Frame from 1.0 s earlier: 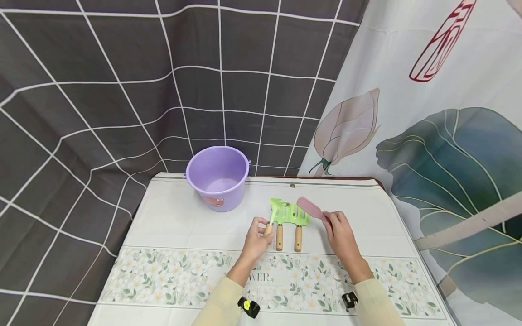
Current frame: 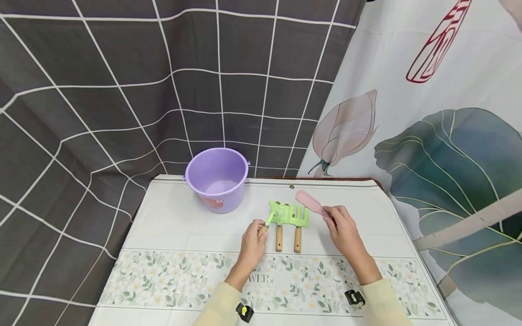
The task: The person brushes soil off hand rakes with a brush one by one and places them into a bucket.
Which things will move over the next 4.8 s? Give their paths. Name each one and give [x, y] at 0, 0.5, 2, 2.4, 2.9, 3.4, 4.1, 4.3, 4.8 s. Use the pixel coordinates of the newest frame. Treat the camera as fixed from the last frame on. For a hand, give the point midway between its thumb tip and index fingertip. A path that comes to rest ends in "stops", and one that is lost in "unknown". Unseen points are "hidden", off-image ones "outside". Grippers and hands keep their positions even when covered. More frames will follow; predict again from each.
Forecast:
pink brush: [312, 204] [295, 216] [306, 203] [306, 203] [296, 204] [292, 203] [297, 197] [294, 203] [294, 205]
green T-shaped hand rake with wooden handle: [268, 222] [269, 224] [273, 223] [275, 223] [279, 225] stops
left hand: [270, 229] [272, 232] [279, 231] [282, 231] [286, 230] stops
right hand: [328, 213] [310, 222] [320, 210] [321, 210] [314, 208] [307, 206] [310, 203] [309, 207] [308, 209]

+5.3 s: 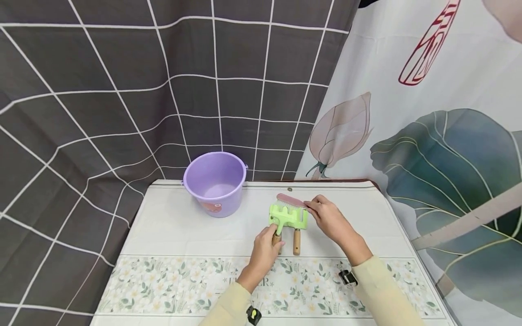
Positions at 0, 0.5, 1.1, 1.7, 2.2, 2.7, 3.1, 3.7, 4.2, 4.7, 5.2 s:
pink brush: [295, 202] [293, 209] [297, 206] [310, 211] [316, 217] [320, 222] [324, 225] [327, 225] stops
green T-shaped hand rake with wooden handle: [280, 228] [278, 228] [279, 229] [270, 224] [260, 217] [249, 206] [233, 193] [216, 180] [213, 179] [214, 184] [217, 190]
left hand: [286, 237] [285, 235] [286, 237] [278, 233] [266, 224] [250, 214] [236, 202] [216, 187] [211, 186] [209, 184] [214, 182]
right hand: [310, 207] [309, 215] [312, 211] [325, 217] [331, 224] [335, 230] [337, 232] [342, 234] stops

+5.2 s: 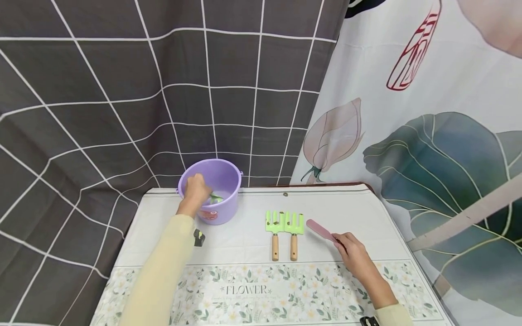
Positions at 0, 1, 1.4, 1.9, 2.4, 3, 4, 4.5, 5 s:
left hand: [209, 189] [212, 187] [212, 184] [213, 178] [221, 172] [234, 174] [260, 213] [269, 232] [276, 245]

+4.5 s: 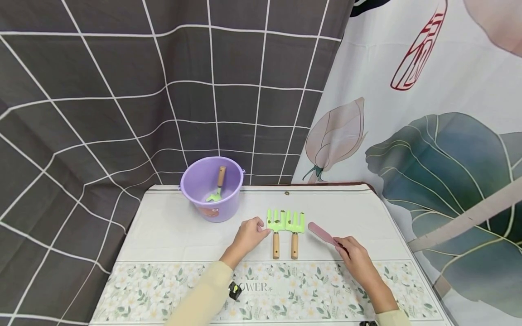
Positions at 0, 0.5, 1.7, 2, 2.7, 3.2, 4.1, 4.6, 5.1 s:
pink brush: [325, 235] [323, 236] [322, 238] [321, 239] [320, 239] [312, 235] [298, 227] [298, 225] [300, 218]
green fork-shaped hand rake with wooden handle: [277, 232] [276, 231] [273, 230] [269, 227] [268, 222] [272, 223] [276, 229] stops
left hand: [270, 230] [277, 244] [278, 243] [274, 240] [274, 235] [279, 232] [282, 235] stops
right hand: [340, 243] [338, 244] [337, 246] [337, 247] [335, 248] [327, 243] [311, 232] [310, 230] [313, 223]

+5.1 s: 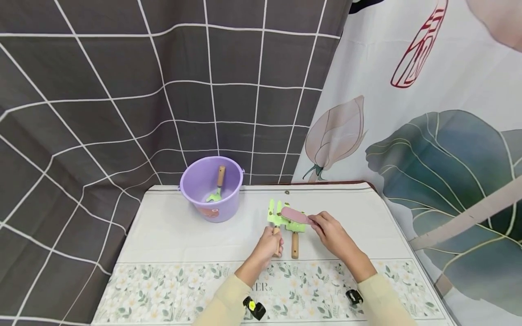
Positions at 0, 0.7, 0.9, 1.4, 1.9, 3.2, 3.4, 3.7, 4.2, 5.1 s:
pink brush: [300, 217] [291, 215] [293, 211] [298, 204] [292, 216] [295, 208] [292, 214] [294, 214] [295, 207] [293, 207]
right hand: [314, 223] [304, 219] [306, 216] [311, 210] [305, 220] [308, 212] [306, 218] [307, 218] [308, 211] [306, 212]

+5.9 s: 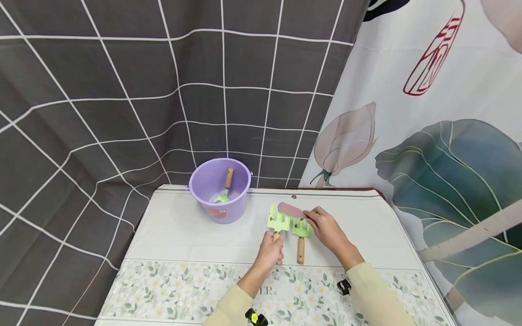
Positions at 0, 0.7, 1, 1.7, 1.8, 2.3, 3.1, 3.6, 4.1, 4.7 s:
pink brush: [296, 212] [302, 209] [298, 217] [294, 220] [295, 219] [292, 218] [287, 221] [288, 214] [286, 219] [288, 219]
right hand: [308, 217] [312, 214] [311, 223] [306, 226] [306, 224] [304, 224] [298, 224] stops

